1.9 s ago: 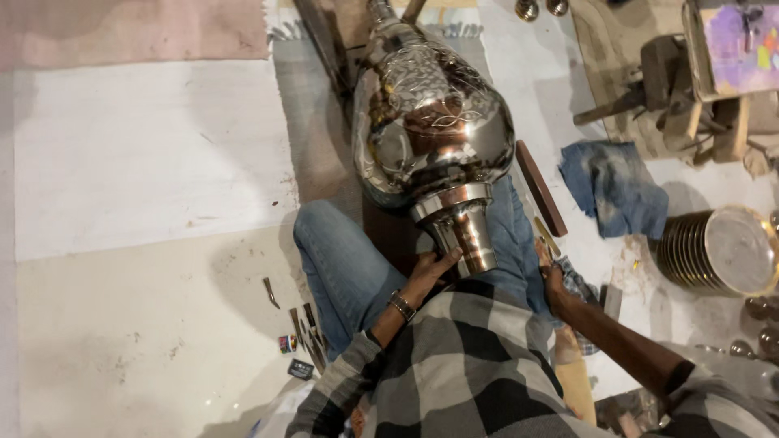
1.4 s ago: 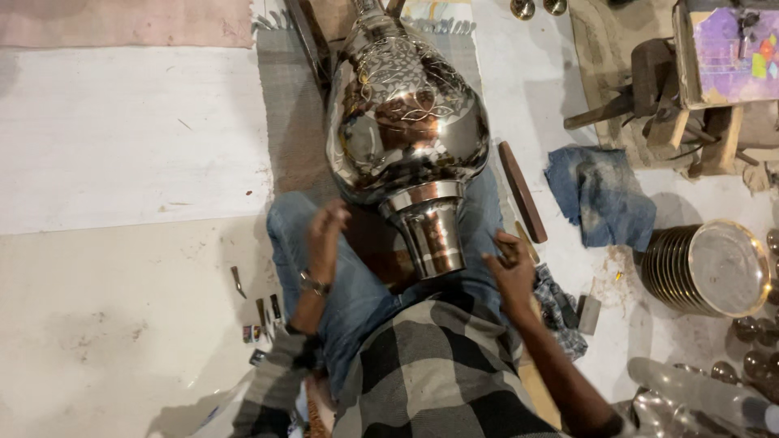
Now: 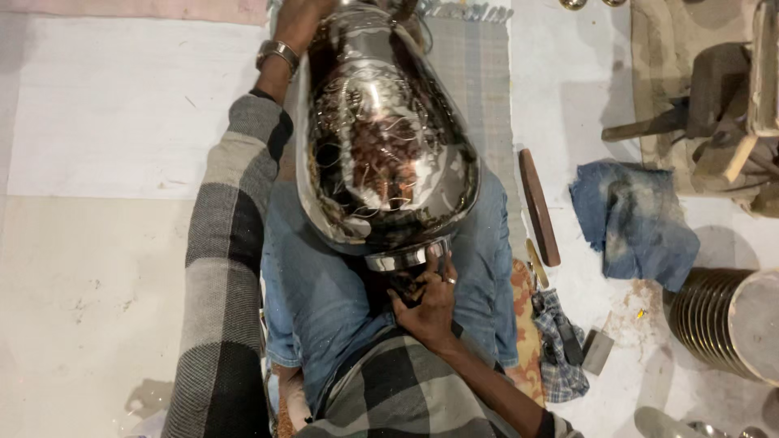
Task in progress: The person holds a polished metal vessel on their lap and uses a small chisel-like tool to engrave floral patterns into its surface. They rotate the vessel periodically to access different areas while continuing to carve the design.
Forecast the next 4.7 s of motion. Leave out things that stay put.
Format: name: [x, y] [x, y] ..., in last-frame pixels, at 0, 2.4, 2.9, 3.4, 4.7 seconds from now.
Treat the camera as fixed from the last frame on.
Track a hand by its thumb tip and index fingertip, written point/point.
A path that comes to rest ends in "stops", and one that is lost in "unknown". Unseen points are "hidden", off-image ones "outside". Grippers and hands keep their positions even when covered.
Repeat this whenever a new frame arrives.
large engraved metal vase: [385, 140] [468, 181] [513, 182] [550, 200] [498, 354]
right hand: [393, 292]/[418, 276] [479, 335]/[520, 297] [514, 360]/[546, 320] [509, 367]/[545, 319] [586, 288]/[574, 288]

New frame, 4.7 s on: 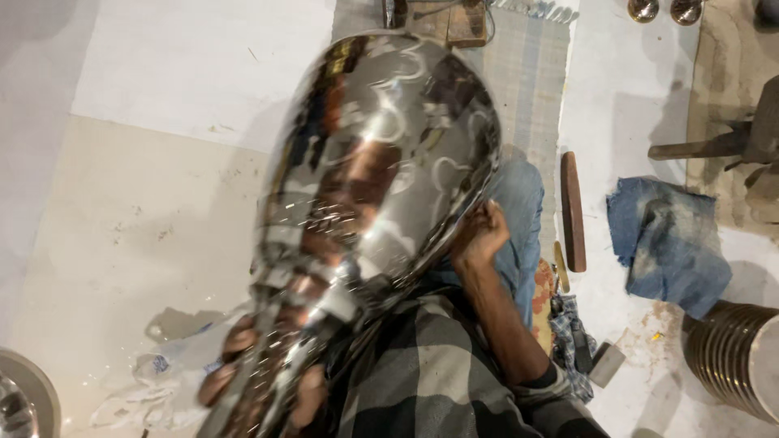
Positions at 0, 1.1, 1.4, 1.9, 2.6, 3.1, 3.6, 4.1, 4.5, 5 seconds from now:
large engraved metal vase: [371, 183] [410, 193] [417, 191] [405, 197] [388, 201] stops
blue checkered cloth: [570, 347] [570, 347] [570, 347] [570, 347] [570, 347] [546, 351] [565, 391] [538, 350] [519, 337] [519, 337]
left hand: [316, 346]/[291, 363] [362, 353]/[325, 297] [352, 343]/[321, 292] [331, 356]/[298, 319] [222, 262]/[223, 251] [264, 277]/[255, 262] [255, 297]/[248, 290] [257, 300]/[253, 283] [257, 305]/[253, 296] [254, 280]/[249, 273]
right hand: [493, 199]/[483, 197] [483, 243]/[477, 245] [459, 249]/[473, 253] [535, 301]/[529, 313] [523, 302]/[542, 308] [545, 338]/[549, 341] [602, 389]/[619, 380] [508, 338]/[521, 327] [503, 348]/[515, 341] [508, 342]/[512, 334]

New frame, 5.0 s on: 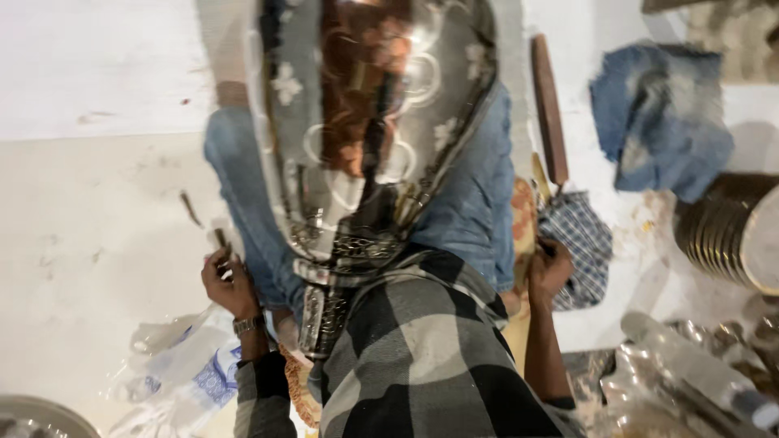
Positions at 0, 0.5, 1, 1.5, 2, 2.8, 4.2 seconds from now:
large engraved metal vase: [365, 128] [362, 130] [343, 119] [359, 91] [372, 78] [356, 98] [339, 178]
metal divider compass: hidden [512, 211] [480, 196] [469, 182] [454, 202] [436, 216] [420, 240]
left hand: [232, 253]/[221, 247] [283, 235]/[265, 196] [283, 225]/[256, 189] [409, 163]/[352, 81] [411, 166]/[337, 96] [392, 189]/[312, 132] [391, 233]/[318, 181]
right hand: [542, 248]/[544, 238] [522, 214]/[510, 205] [457, 186]/[481, 152] [448, 180]/[473, 152] [435, 199]/[457, 178] [416, 213]/[436, 195] [414, 249]/[425, 224]

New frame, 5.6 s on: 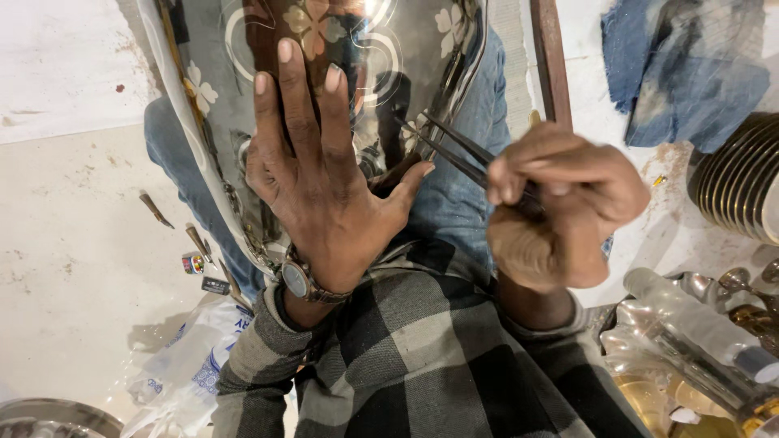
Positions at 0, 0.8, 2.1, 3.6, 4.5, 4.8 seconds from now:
metal divider compass: [469, 156] [430, 137] [444, 129] hidden [485, 163] [483, 167]
left hand: [414, 181]/[330, 107] [421, 176]/[335, 114] [415, 174]/[335, 111] [406, 169]/[331, 105] [423, 138]/[425, 122] [412, 141]/[417, 128]
right hand: [551, 166]/[536, 169] [566, 226]/[492, 200] [594, 116]/[526, 165] [589, 213]/[497, 201] [489, 188]/[470, 138] [486, 179]/[488, 152]

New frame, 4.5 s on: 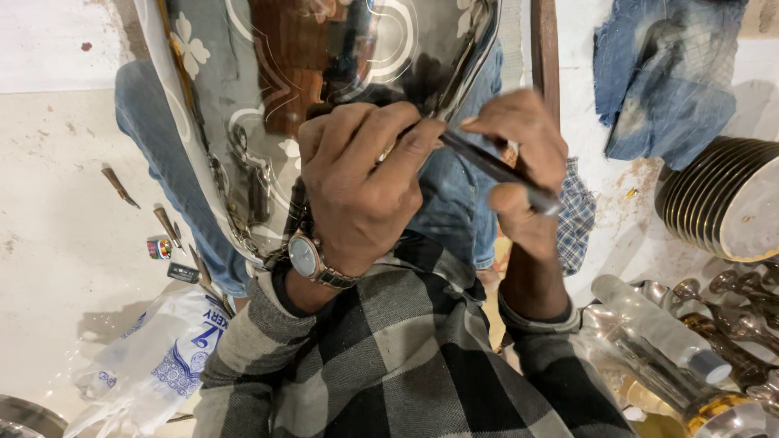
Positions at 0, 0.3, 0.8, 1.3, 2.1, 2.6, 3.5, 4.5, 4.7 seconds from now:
large engraved metal vase: [319, 85] [316, 84] [336, 107] [331, 107] [334, 101] [340, 83] [341, 70] [347, 64] [347, 64]
metal divider compass: [493, 164] [492, 168] [462, 159] [466, 160] [508, 169] [513, 151] [503, 122] [479, 118] [478, 116]
left hand: [432, 133]/[437, 117] [421, 136]/[428, 122] [302, 101]/[294, 55] [315, 102]/[271, 35] [319, 112]/[276, 32] [330, 98]/[284, 14] [341, 84]/[290, 5] [348, 83]/[297, 2] [348, 84]/[298, 3]
right hand: [499, 190]/[475, 138] [494, 180]/[497, 153] [466, 197]/[464, 159] [475, 182]/[510, 189] [514, 174]/[500, 144] [669, 222]/[614, 184] [684, 136]/[591, 156] [652, 145]/[545, 172] [652, 138]/[548, 170]

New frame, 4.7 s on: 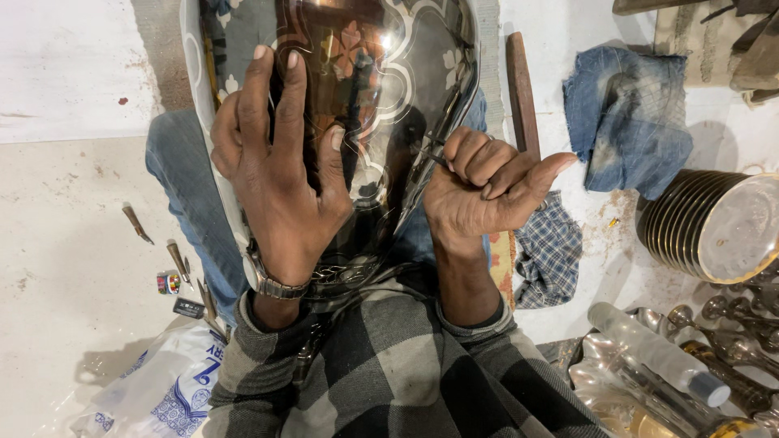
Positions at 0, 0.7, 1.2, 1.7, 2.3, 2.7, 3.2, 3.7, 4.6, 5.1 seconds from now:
large engraved metal vase: [331, 116] [333, 117] [333, 113] [336, 101] [348, 81] [360, 59] [356, 55] [357, 50] [342, 74] [340, 97]
metal divider compass: [438, 155] [440, 154] [472, 181] [468, 180] [526, 124] [522, 109] [522, 106] [513, 72] [508, 89] [477, 198]
left hand: [333, 130]/[295, 75] [334, 131]/[297, 76] [336, 128]/[298, 73] [334, 127]/[300, 62] [437, 111]/outside [441, 94]/outside [443, 96]/outside [446, 97]/outside [438, 138]/[399, 1] [425, 161]/[375, 64]
right hand: [570, 168]/[498, 197] [568, 166]/[498, 198] [559, 215]/[489, 207] [487, 190]/[459, 173] [505, 131]/[535, 94] [500, 117]/[526, 78] [501, 119]/[523, 77] [509, 85]/[517, 61] [507, 104]/[513, 85] [460, 199]/[478, 182]

